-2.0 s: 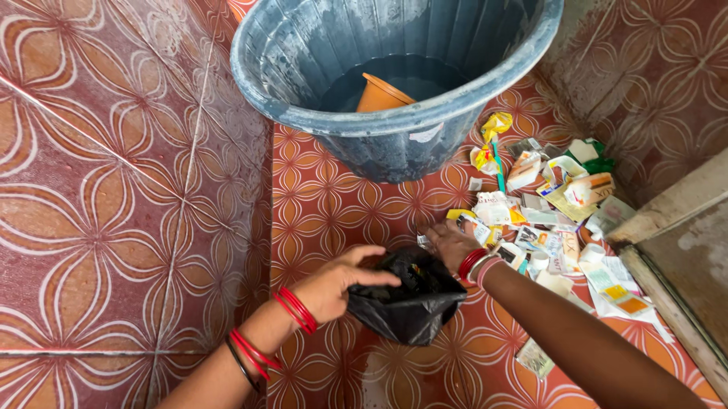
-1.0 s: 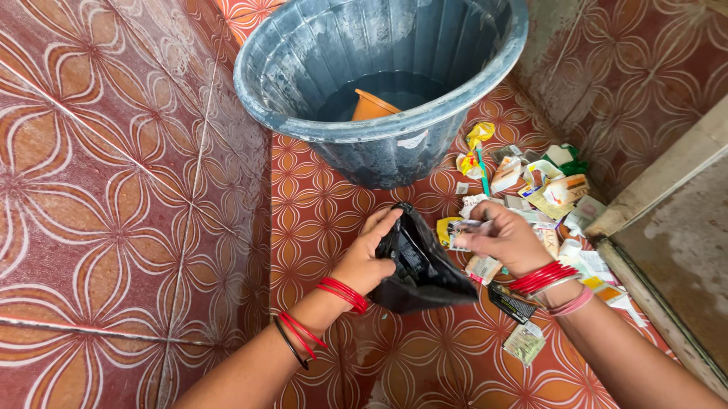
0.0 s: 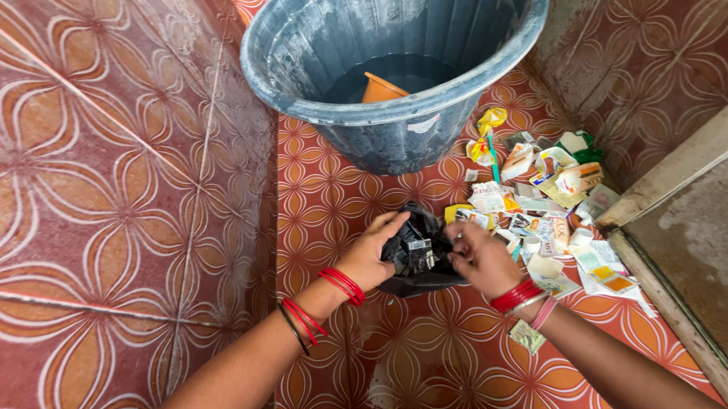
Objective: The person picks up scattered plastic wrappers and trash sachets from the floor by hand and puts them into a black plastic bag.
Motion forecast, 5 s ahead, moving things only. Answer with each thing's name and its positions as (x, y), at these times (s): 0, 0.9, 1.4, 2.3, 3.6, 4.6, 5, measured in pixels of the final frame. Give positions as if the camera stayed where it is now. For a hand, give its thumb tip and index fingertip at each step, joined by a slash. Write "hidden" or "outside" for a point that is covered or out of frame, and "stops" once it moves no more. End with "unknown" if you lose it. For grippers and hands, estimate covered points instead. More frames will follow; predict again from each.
white and orange printed sachet: hidden hidden (498, 208) (466, 237) (438, 224) hidden hidden
white sachet strip with pictures: hidden hidden (486, 222) (514, 248) (531, 212) (562, 204) (548, 220)
left hand: (389, 267)/(409, 213) (400, 244)/(404, 214) (417, 233)/(427, 204) (456, 239)/(458, 227) (428, 223)/(426, 215) (427, 242)/(420, 231) (478, 286)/(467, 271)
right hand: (454, 261)/(449, 234) (471, 230)/(466, 202) (498, 214)/(497, 204) (529, 243)/(518, 202) (551, 206)/(542, 196) (574, 200)/(568, 192) (565, 213)/(557, 204)

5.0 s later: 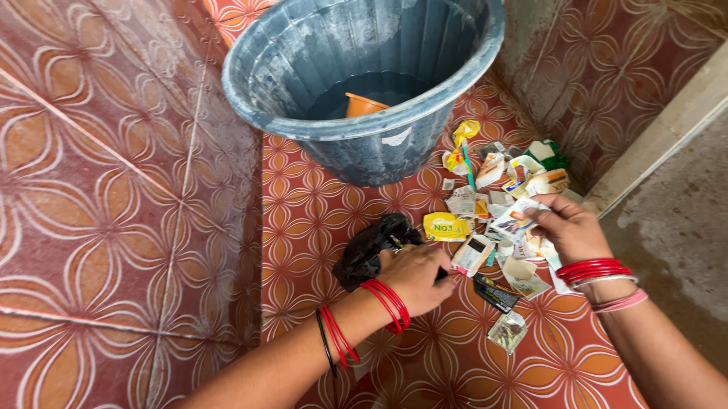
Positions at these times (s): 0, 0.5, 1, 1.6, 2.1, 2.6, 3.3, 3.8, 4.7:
white sachet strip with pictures: (518, 219) (550, 226) (558, 247) (547, 239) hidden hidden hidden (510, 269) (510, 269)
left hand: (452, 285)/(444, 271) (438, 278)/(437, 270) (485, 285)/(477, 287) (483, 234)/(480, 231) (501, 223)/(498, 218) (452, 219)/(451, 190) (469, 271)/(473, 234) (469, 292)/(480, 262) (475, 274)/(485, 261)
right hand: (535, 213)/(528, 205) (562, 225)/(560, 219) (562, 249)/(574, 237) (548, 246)/(543, 237) (517, 224)/(513, 218) (503, 245)/(505, 224) (546, 274)/(549, 248) (564, 257)/(553, 244) (527, 259)/(521, 244)

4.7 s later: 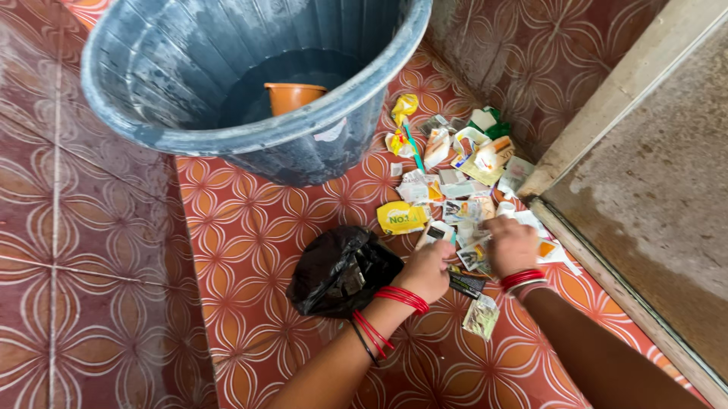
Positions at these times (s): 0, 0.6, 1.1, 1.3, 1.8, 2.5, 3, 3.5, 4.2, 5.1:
black plastic bag: (342, 273) (342, 273) (342, 273) (342, 273) (342, 273) (342, 273) (342, 273) (355, 282) (339, 267) (339, 267)
white sachet strip with pictures: (475, 257) (475, 257) (489, 275) (487, 281) (496, 281) (479, 270) (481, 278) stops
small cream paper wrapper: hidden hidden hidden hidden hidden (489, 224) (438, 222) (337, 280) stops
left hand: (444, 268)/(452, 252) (441, 291)/(447, 267) (446, 296)/(454, 287) (444, 295)/(451, 277) (455, 309)/(474, 288) (454, 265)/(461, 243) (420, 216)/(417, 196) (344, 262)/(349, 240) (376, 201)/(390, 190) (422, 225)/(422, 199)
right hand: (493, 238)/(484, 224) (535, 265)/(529, 235) (518, 265)/(496, 273) (508, 271)/(495, 282) (493, 256)/(488, 247) (497, 223)/(495, 216) (450, 222)/(442, 209) (374, 261)/(363, 243) (437, 222)/(429, 213) (457, 188)/(453, 180)

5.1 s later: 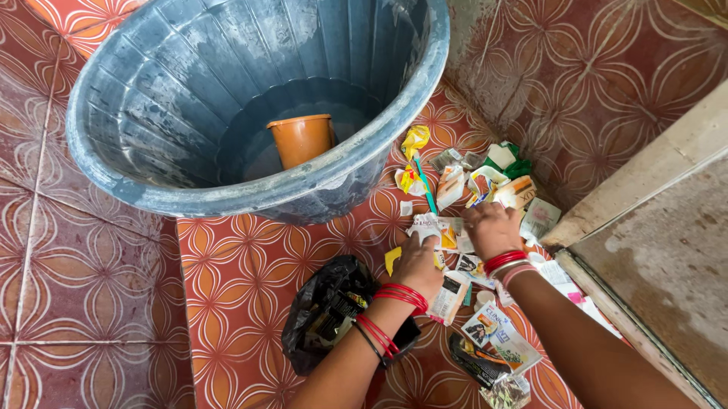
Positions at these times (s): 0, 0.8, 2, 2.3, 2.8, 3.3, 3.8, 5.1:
black plastic bag: (336, 315) (336, 315) (336, 315) (336, 315) (336, 315) (356, 331) (351, 318) (332, 307)
white wrapper with red lettering: hidden (475, 242) (462, 240) (456, 235) (444, 246) (397, 285) (341, 302) (341, 302)
left hand: (433, 269)/(434, 238) (461, 252)/(462, 249) (421, 280)/(437, 262) (426, 262)/(416, 241) (415, 258)/(419, 243) (312, 297)/(298, 238) (319, 280)/(313, 256) (462, 259)/(447, 223)
right hand: (471, 226)/(467, 217) (503, 234)/(495, 209) (492, 238)/(479, 208) (494, 232)/(483, 206) (464, 255)/(442, 232) (413, 287)/(400, 278) (398, 278)/(389, 256) (491, 260)/(480, 255)

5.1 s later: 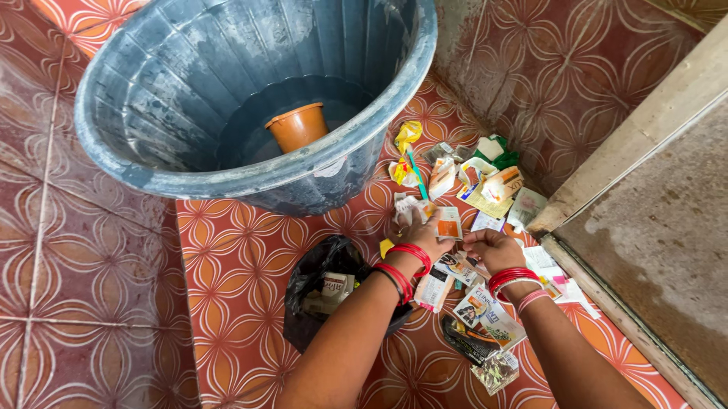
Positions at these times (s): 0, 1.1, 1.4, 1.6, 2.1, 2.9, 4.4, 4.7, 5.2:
black plastic bag: (330, 291) (330, 291) (330, 291) (330, 291) (330, 291) (330, 291) (346, 309) (342, 310) (352, 282)
white and yellow wrapper: (412, 210) (412, 195) (409, 191) (433, 211) (434, 256) (446, 248) (415, 333) (420, 357) (432, 302)
left hand: (450, 245)/(436, 212) (445, 234)/(433, 199) (435, 225)/(422, 207) (429, 225)/(431, 212) (437, 263)/(426, 247) (430, 254)/(429, 241) (313, 280)/(332, 258) (307, 297)/(323, 256) (306, 302)/(311, 240)
right hand: (477, 245)/(467, 240) (469, 245)/(459, 240) (469, 244)/(459, 240) (472, 239)/(463, 236) (451, 225)/(444, 232) (454, 241)/(443, 230) (386, 319)/(382, 308) (396, 363)/(397, 336) (426, 294)/(411, 241)

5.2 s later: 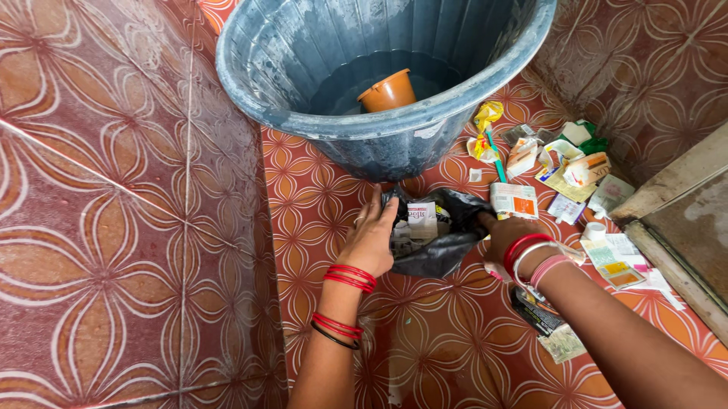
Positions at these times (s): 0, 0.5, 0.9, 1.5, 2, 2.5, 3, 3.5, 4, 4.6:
white and yellow wrapper: (497, 270) (506, 298) (502, 238) (495, 247) (464, 219) (431, 243) stops
left hand: (383, 250)/(393, 196) (417, 292)/(410, 207) (427, 270)/(424, 226) (421, 232)/(396, 167) (405, 221)/(396, 181) (398, 216)/(381, 181) (483, 248)/(503, 224) (497, 316)/(504, 269) (489, 307)/(485, 264) (497, 313)/(502, 273)
right hand: (492, 262)/(482, 214) (481, 302)/(467, 272) (475, 225)/(463, 214) (478, 223)/(474, 225) (475, 210)/(476, 201) (448, 218)/(451, 199) (556, 228)/(551, 225) (609, 238)/(625, 218) (558, 265)/(525, 248) (570, 274)/(540, 258)

